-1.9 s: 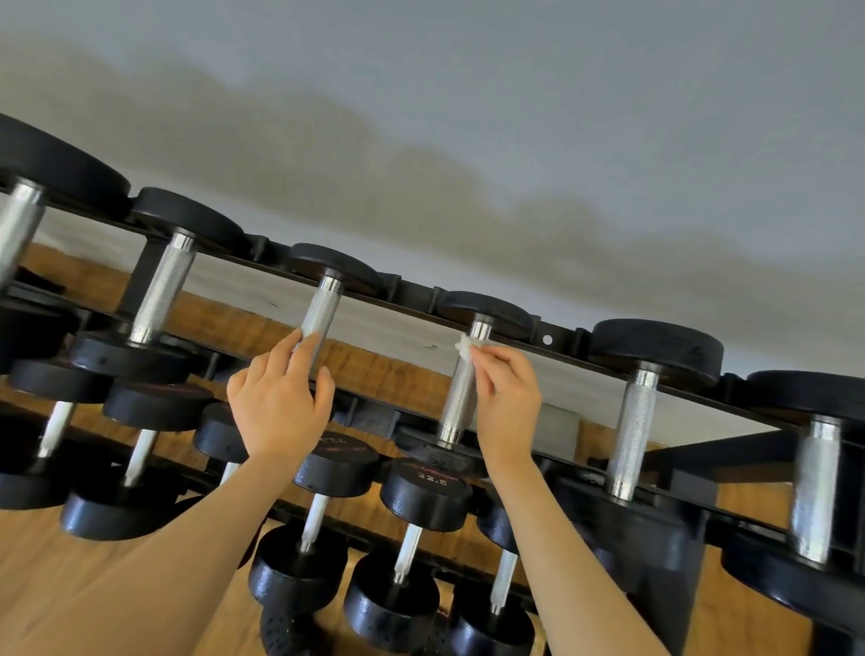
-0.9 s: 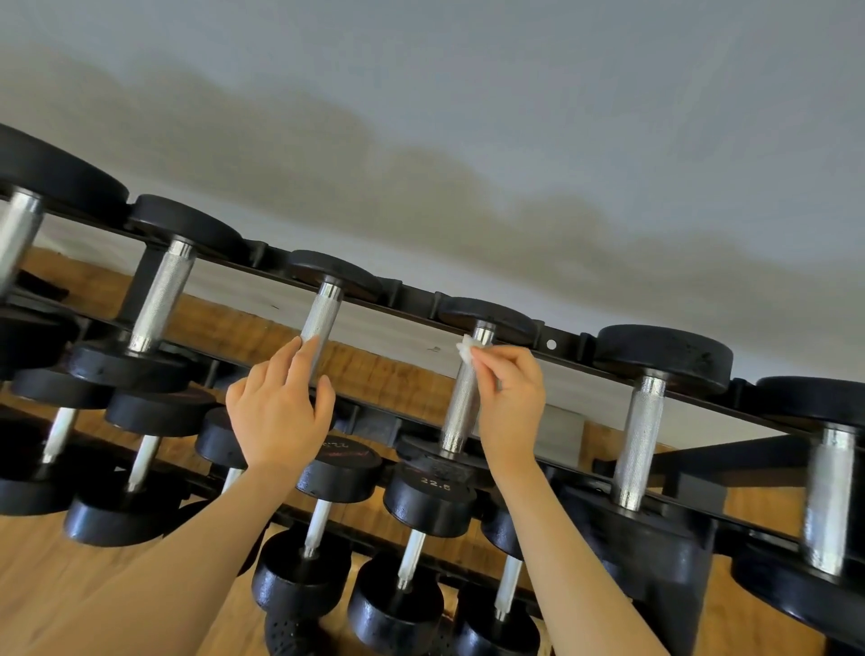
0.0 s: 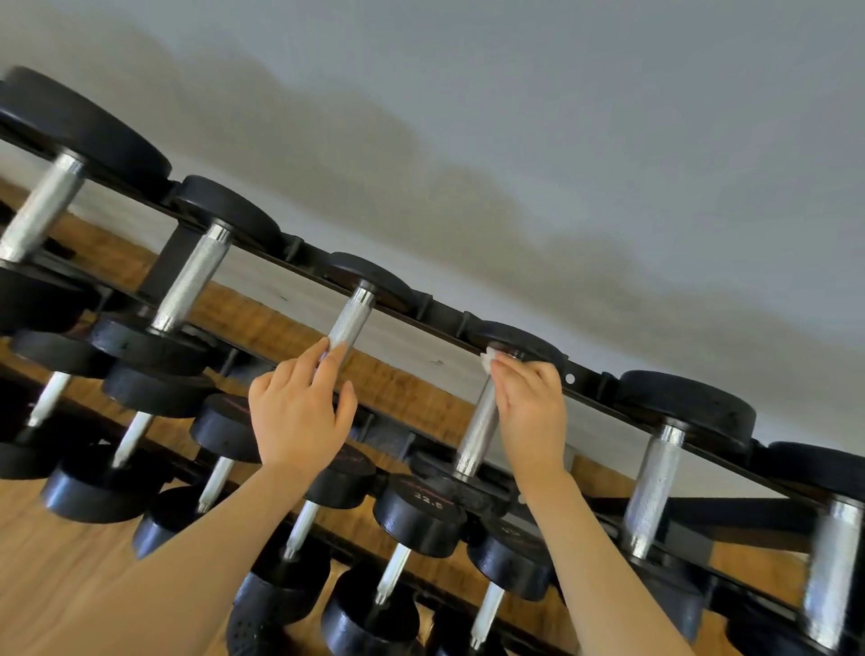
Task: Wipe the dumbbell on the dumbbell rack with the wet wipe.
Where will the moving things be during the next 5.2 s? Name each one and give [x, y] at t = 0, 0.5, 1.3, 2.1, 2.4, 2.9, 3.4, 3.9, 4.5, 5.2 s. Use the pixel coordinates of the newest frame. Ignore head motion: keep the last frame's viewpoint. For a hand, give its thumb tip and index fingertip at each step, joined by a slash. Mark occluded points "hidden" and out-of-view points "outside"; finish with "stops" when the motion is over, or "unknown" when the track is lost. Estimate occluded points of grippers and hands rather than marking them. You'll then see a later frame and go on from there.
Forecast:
small white wet wipe: [488, 360] [479, 384] [477, 381] [466, 406] [457, 424] [476, 405] [489, 392] [490, 398] [487, 403] [479, 447]
right hand: [490, 390]/[497, 365] [483, 403]/[487, 384] [490, 403]/[482, 383] [480, 427]/[471, 404] [472, 450]/[461, 422] [487, 421]/[492, 390] [505, 409]/[502, 390] [501, 413]/[499, 396] [492, 409]/[494, 399] [481, 452]/[482, 442]

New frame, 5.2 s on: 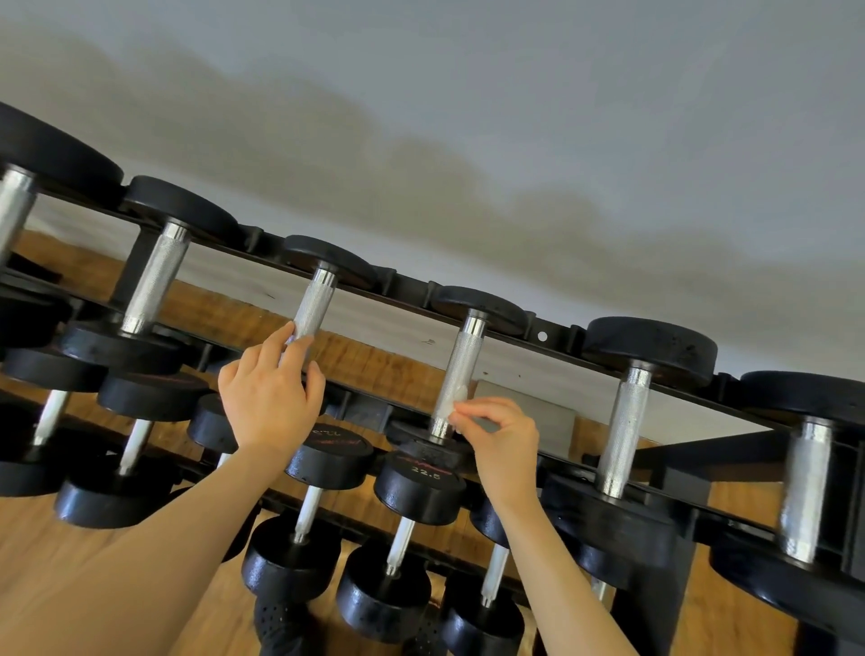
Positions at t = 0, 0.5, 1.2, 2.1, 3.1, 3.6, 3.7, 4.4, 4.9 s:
small white wet wipe: [450, 410] [444, 409] [434, 425] [427, 411] [426, 398] [426, 399] [423, 413] [439, 390] [438, 402]
right hand: [452, 414]/[452, 404] [449, 410]/[451, 404] [441, 429]/[435, 421] [436, 426]/[429, 411] [427, 398]/[440, 404] [430, 402]/[438, 410] [431, 412]/[429, 422] [445, 403]/[440, 392] [441, 416]/[438, 406]

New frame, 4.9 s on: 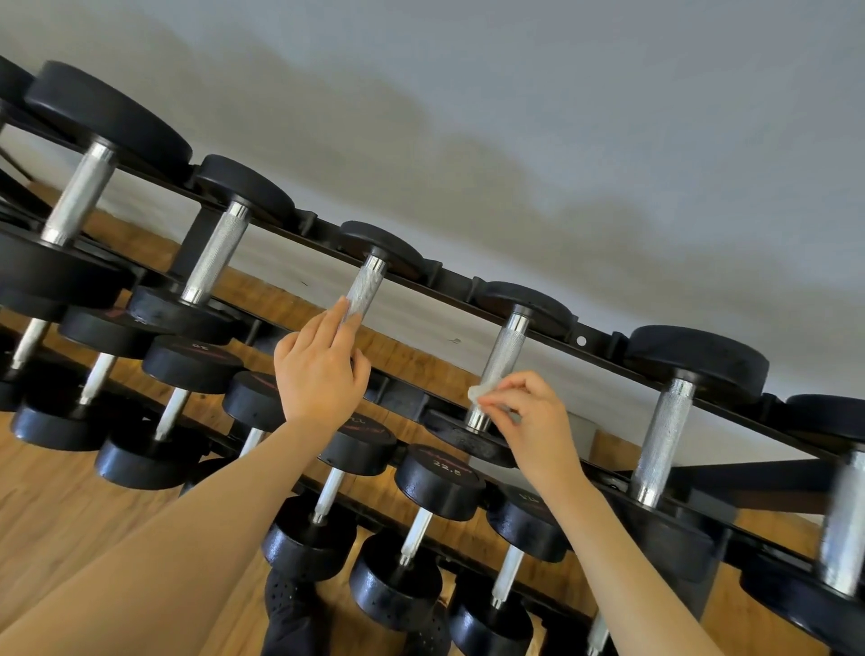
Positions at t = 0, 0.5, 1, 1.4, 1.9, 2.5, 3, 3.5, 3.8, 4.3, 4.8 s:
small white wet wipe: [477, 395] [484, 393] [494, 407] [575, 422] [691, 412] [677, 396] [688, 393] [682, 398] [679, 404] [672, 403] [667, 407]
left hand: [352, 344]/[350, 316] [353, 344]/[353, 322] [359, 348]/[359, 315] [490, 384]/[483, 357] [506, 397]/[496, 372] [502, 399]/[495, 373] [502, 397]/[494, 375] [521, 394]/[497, 377] stops
right hand: [479, 409]/[476, 399] [487, 406]/[483, 397] [496, 414]/[491, 409] [573, 432]/[571, 425] [692, 413]/[692, 403] [672, 417]/[679, 396] [686, 425]/[687, 394] [684, 436]/[687, 395] [677, 426]/[683, 401] [674, 426]/[678, 403] [668, 434]/[671, 407]

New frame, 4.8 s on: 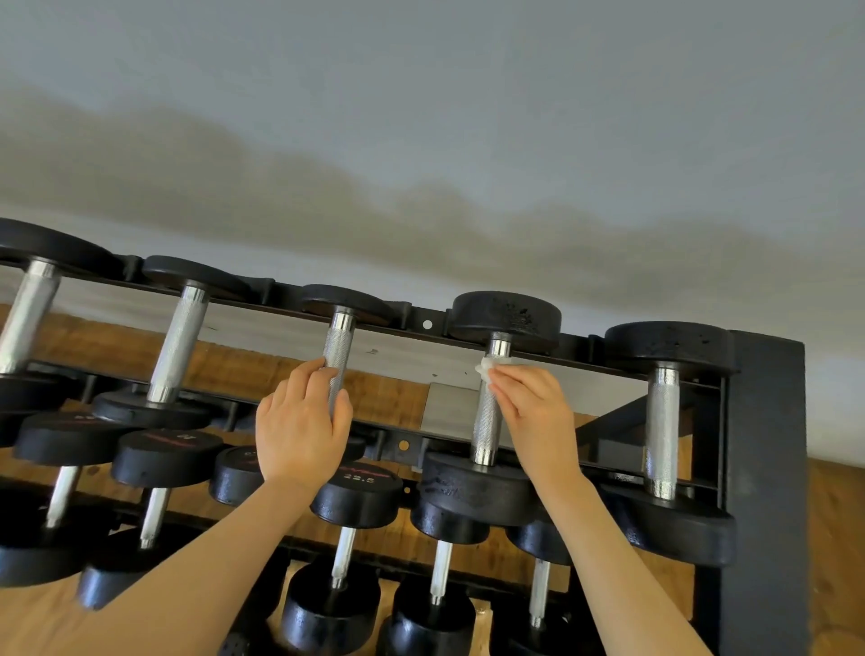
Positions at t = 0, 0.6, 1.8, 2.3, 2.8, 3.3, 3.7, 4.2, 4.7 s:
small white wet wipe: [487, 368] [479, 349] [481, 367] [499, 387] [489, 380] [486, 376] [485, 384] [496, 390] [481, 391]
right hand: [490, 392]/[490, 367] [486, 366]/[482, 351] [485, 383]/[489, 366] [504, 400]/[503, 380] [497, 395]/[493, 372] [492, 389]/[488, 370] [492, 397]/[486, 378] [499, 400]/[496, 376] [479, 401]/[481, 379]

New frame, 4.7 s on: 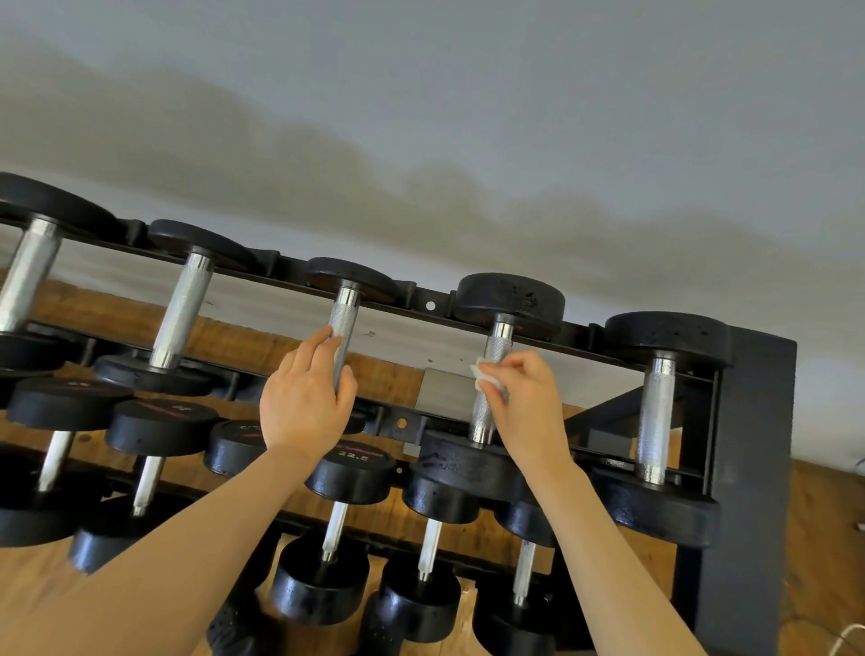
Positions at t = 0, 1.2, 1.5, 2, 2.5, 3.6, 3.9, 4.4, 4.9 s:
small white wet wipe: [482, 372] [475, 377] [473, 385] [461, 411] [476, 402] [489, 413] [488, 422] [498, 408] [499, 404]
right hand: [480, 382]/[483, 361] [478, 383]/[472, 368] [478, 394]/[474, 385] [462, 430]/[460, 423] [481, 419]/[474, 401] [496, 423]/[492, 405] [496, 430]/[493, 416] [499, 418]/[502, 403] [498, 420]/[501, 405]

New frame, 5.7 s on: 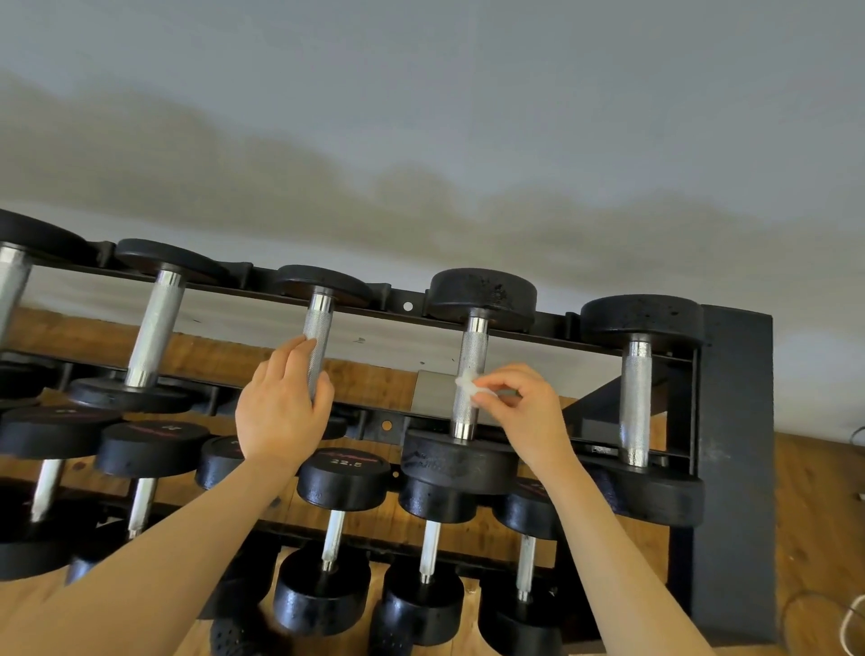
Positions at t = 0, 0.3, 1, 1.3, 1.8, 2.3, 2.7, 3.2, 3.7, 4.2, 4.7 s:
small white wet wipe: [468, 387] [471, 358] [456, 393] [459, 395] [520, 420] [596, 403] [649, 377] [642, 359] [643, 367] [646, 372] [636, 371]
left hand: [323, 374]/[310, 347] [322, 373]/[309, 345] [323, 375]/[310, 347] [324, 388]/[315, 358] [449, 416]/[444, 371] [516, 402]/[497, 362] [510, 410]/[492, 374] [504, 412]/[486, 378] [501, 416]/[485, 382] stops
right hand: [475, 394]/[472, 381] [479, 368]/[476, 353] [457, 401]/[454, 380] [464, 400]/[460, 382] [523, 432]/[524, 412] [605, 411]/[602, 394] [658, 384]/[654, 371] [653, 371]/[650, 353] [654, 376]/[651, 356] [653, 379]/[650, 362] [641, 377]/[639, 362]

